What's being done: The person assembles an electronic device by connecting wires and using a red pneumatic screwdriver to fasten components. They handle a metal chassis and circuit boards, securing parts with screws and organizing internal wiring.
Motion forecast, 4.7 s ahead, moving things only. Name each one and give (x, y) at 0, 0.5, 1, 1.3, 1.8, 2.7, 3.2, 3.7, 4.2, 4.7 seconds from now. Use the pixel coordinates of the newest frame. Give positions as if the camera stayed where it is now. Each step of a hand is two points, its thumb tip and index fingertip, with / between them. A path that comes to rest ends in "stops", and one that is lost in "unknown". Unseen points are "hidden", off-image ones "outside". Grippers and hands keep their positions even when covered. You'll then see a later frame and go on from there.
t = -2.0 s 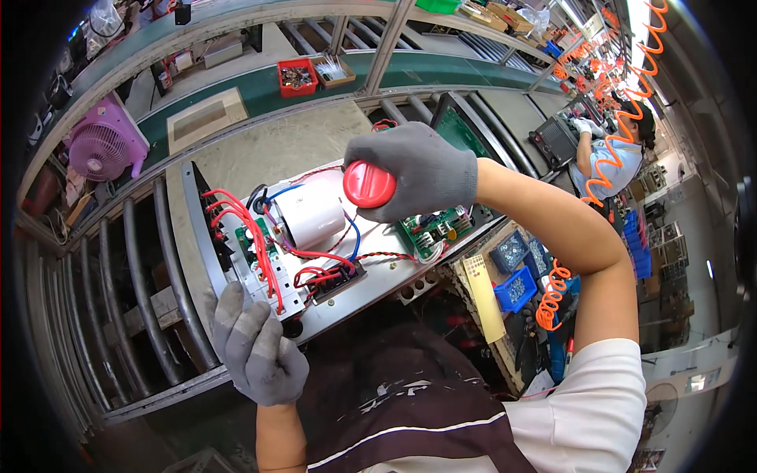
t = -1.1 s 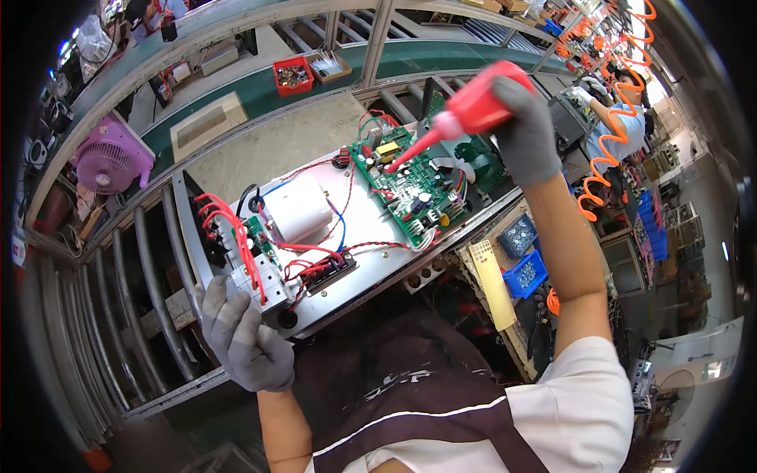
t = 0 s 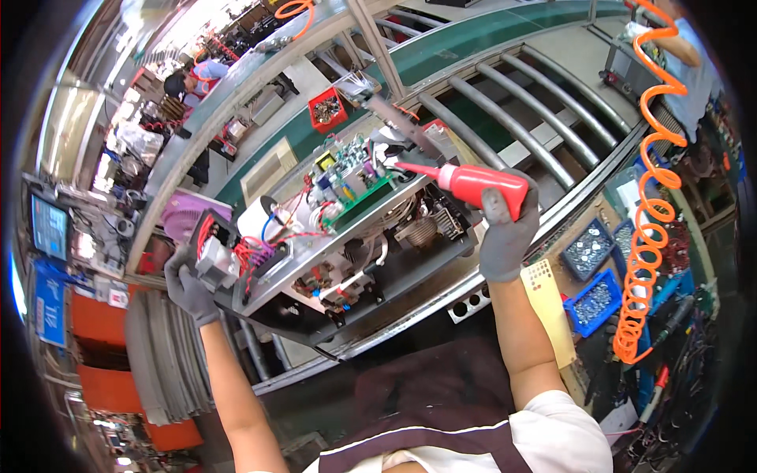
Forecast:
red squeeze bottle with nozzle: (479, 187) (498, 129) (492, 134) (486, 165) (326, 292) (325, 297) (329, 297) (329, 297) (516, 237) (458, 290)
open welding machine chassis: (337, 231) (322, 234) (326, 239) (330, 240) (332, 231) (332, 234) (333, 232) (331, 233) (342, 223) (346, 222)
left hand: (182, 270)/(181, 253) (177, 274)/(177, 259) (178, 273)/(178, 256) (180, 270)/(180, 253) (188, 253)/(190, 240) (188, 254)/(189, 240) (188, 254)/(189, 240) (187, 254)/(188, 240) (183, 241)/(185, 228) (184, 237)/(187, 222)
right hand: (484, 187)/(504, 175) (439, 178)/(463, 160) (455, 173)/(476, 158) (483, 178)/(494, 164) (388, 250)/(417, 215) (393, 242)/(422, 213) (394, 244)/(426, 214) (396, 243)/(425, 215) (556, 221)/(533, 206) (474, 263)/(494, 250)

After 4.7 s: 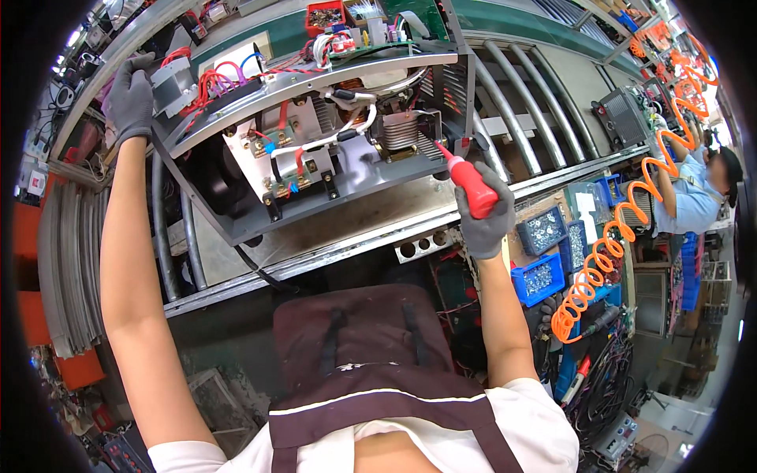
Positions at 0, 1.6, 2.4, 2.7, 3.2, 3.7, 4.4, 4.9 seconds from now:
red squeeze bottle with nozzle: (471, 184) (378, 122) (559, 240) (577, 229) (597, 222) stops
open welding machine chassis: (317, 112) (299, 124) (321, 103) (305, 108) (310, 108) (305, 104) (328, 138) (315, 142)
left hand: (136, 72)/(147, 57) (136, 81)/(144, 61) (142, 68)/(149, 57) (139, 70)/(149, 56) (148, 61)/(157, 49) (150, 63)/(156, 51) (143, 247)/(144, 235) (105, 266)/(87, 261)
right hand: (457, 186)/(488, 174) (395, 119)/(418, 100) (557, 248)/(551, 229) (577, 240)/(591, 232) (340, 148)/(340, 130) (362, 100)/(371, 94) (508, 162)/(490, 139) (422, 181)/(446, 135)

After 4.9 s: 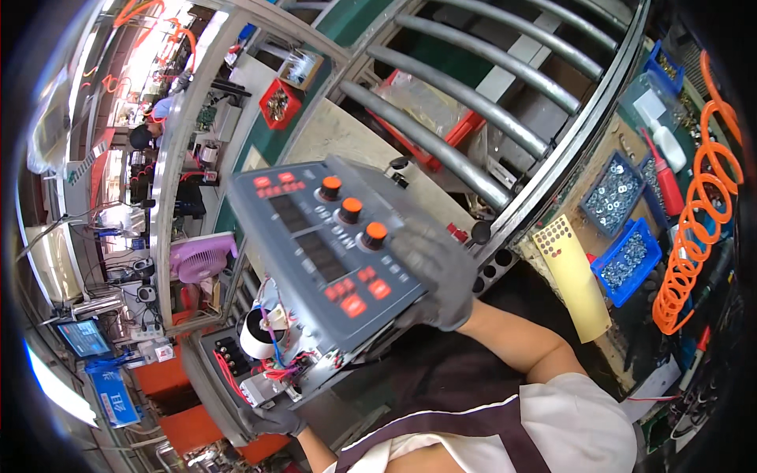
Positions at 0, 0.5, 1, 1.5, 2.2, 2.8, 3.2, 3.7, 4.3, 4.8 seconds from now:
open welding machine chassis: (325, 278) (302, 314) (275, 329) (281, 271) (255, 334) (279, 335) (300, 223) (272, 253) (296, 333) (295, 329)
left hand: (252, 409)/(240, 410) (246, 419)/(231, 422) (257, 432)/(246, 437) (289, 389)/(252, 394) (214, 361)/(217, 342) (316, 414)/(278, 390) (340, 376)/(290, 340) (250, 275)/(239, 266) (291, 361)/(283, 355) (292, 361)/(278, 356)
right hand: (390, 320)/(397, 243) (338, 357)/(318, 340) (326, 358)/(306, 346) (251, 174)/(243, 151) (250, 370)/(257, 356) (278, 277)/(294, 264) (285, 112)/(293, 130) (298, 323)/(293, 303) (342, 283)/(341, 237) (325, 274)/(307, 239)

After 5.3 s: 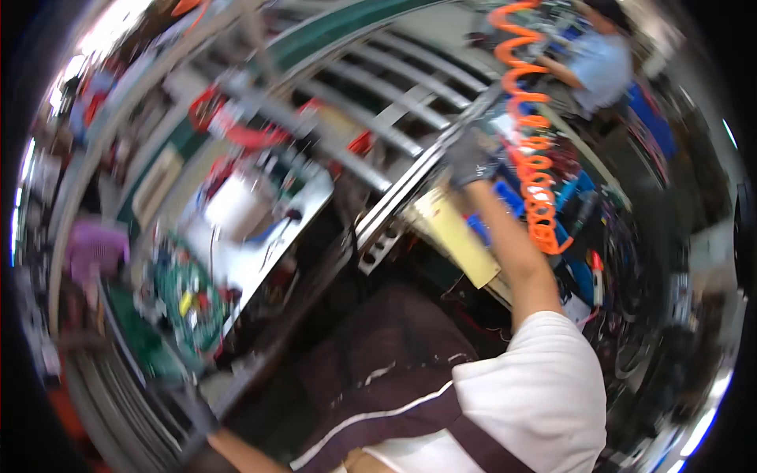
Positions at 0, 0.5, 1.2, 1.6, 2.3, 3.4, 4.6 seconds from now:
red squeeze bottle with nozzle: (518, 162) (512, 151) (470, 115) (334, 91) (124, 236) (121, 361) (139, 345)
open welding machine chassis: (225, 260) (223, 267) (223, 267) (216, 255) (207, 246) (200, 230) (210, 226)
left hand: (184, 385)/(165, 380) (366, 292)/(343, 283) (285, 367)/(270, 358) (150, 365)/(133, 347) (86, 254)/(84, 240) (88, 250)/(87, 237) (88, 248)/(87, 235)
right hand: (438, 142)/(441, 123) (505, 159)/(517, 151) (481, 122)/(471, 125) (380, 87)/(356, 97) (165, 173)/(177, 138) (174, 308)/(141, 307) (195, 303)/(158, 300)

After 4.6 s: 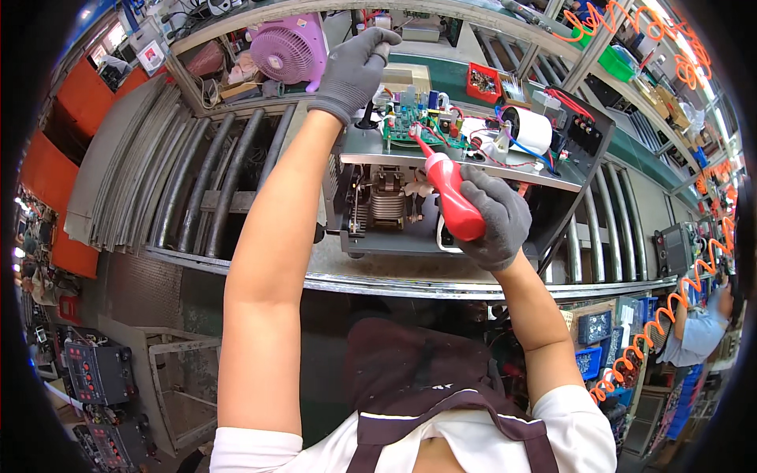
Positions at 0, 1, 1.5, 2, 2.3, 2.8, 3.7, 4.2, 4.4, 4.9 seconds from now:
red squeeze bottle with nozzle: (453, 196) (451, 225) (398, 221) (409, 252) (397, 262) (465, 265) (479, 274) (442, 261) (444, 266) (445, 269)
open welding machine chassis: (464, 171) (457, 174) (451, 176) (449, 178) (450, 177) stops
left hand: (384, 45)/(396, 39) (388, 35)/(395, 33) (385, 33)/(396, 31) stops
right hand: (450, 216)/(460, 183) (452, 229)/(467, 213) (402, 229)/(408, 213) (405, 255)/(416, 241) (395, 265)/(404, 251) (454, 269)/(475, 259) (472, 282)/(486, 267) (448, 280)/(448, 266) (449, 284)/(449, 270) (451, 286)/(451, 274)

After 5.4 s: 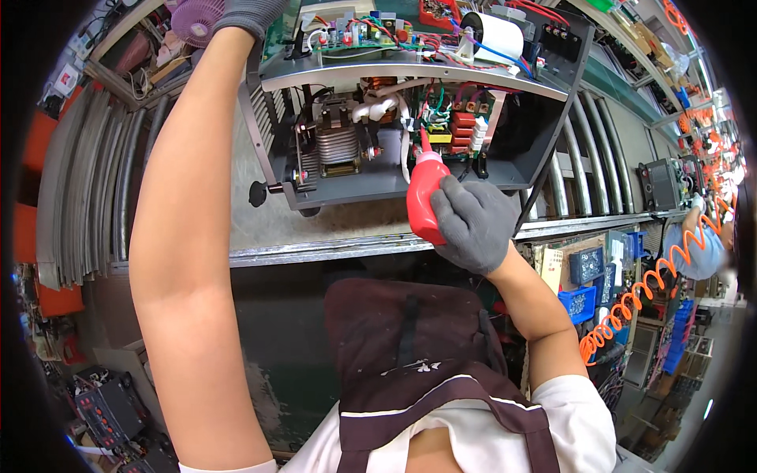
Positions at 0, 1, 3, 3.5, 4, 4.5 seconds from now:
red squeeze bottle with nozzle: (426, 196) (428, 198) (371, 149) (515, 195) (600, 214) (598, 253)
open welding machine chassis: (412, 101) (405, 101) (418, 81) (417, 84) (446, 86) (461, 128)
left hand: outside outside outside outside (244, 5)/outside (241, 118)/(259, 88)
right hand: (438, 219)/(432, 199) (436, 222)/(435, 195) (327, 187)/(332, 184) (514, 216)/(549, 187) (631, 215)/(607, 199) (608, 261)/(595, 247)

